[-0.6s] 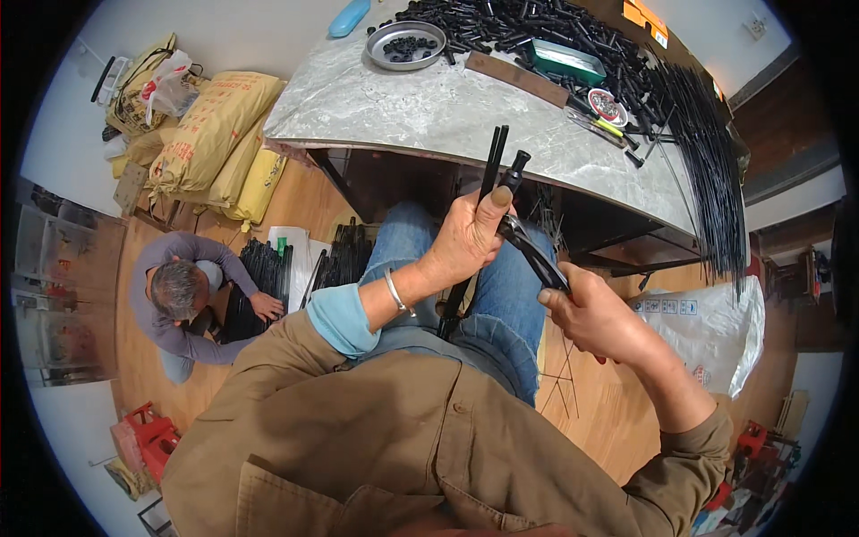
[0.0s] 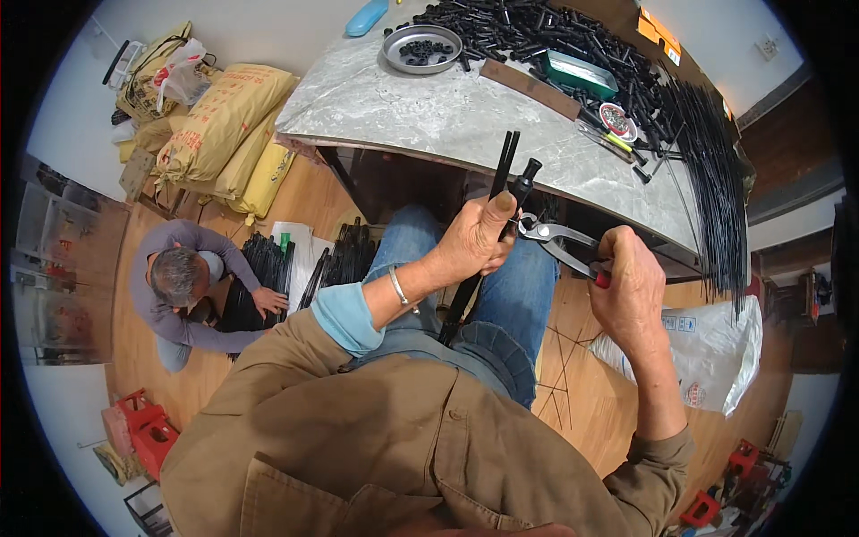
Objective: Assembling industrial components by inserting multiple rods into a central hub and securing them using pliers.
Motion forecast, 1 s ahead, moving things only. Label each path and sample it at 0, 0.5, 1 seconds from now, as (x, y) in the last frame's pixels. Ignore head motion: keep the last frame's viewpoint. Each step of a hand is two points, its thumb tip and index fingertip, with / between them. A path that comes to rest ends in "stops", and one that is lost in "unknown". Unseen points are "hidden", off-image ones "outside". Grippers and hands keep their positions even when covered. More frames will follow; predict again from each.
metal pliers with red grips: (564, 244) (547, 259) (552, 260)
right hand: (606, 272)/(610, 248) (563, 276)/(576, 270) (574, 288)/(583, 271)

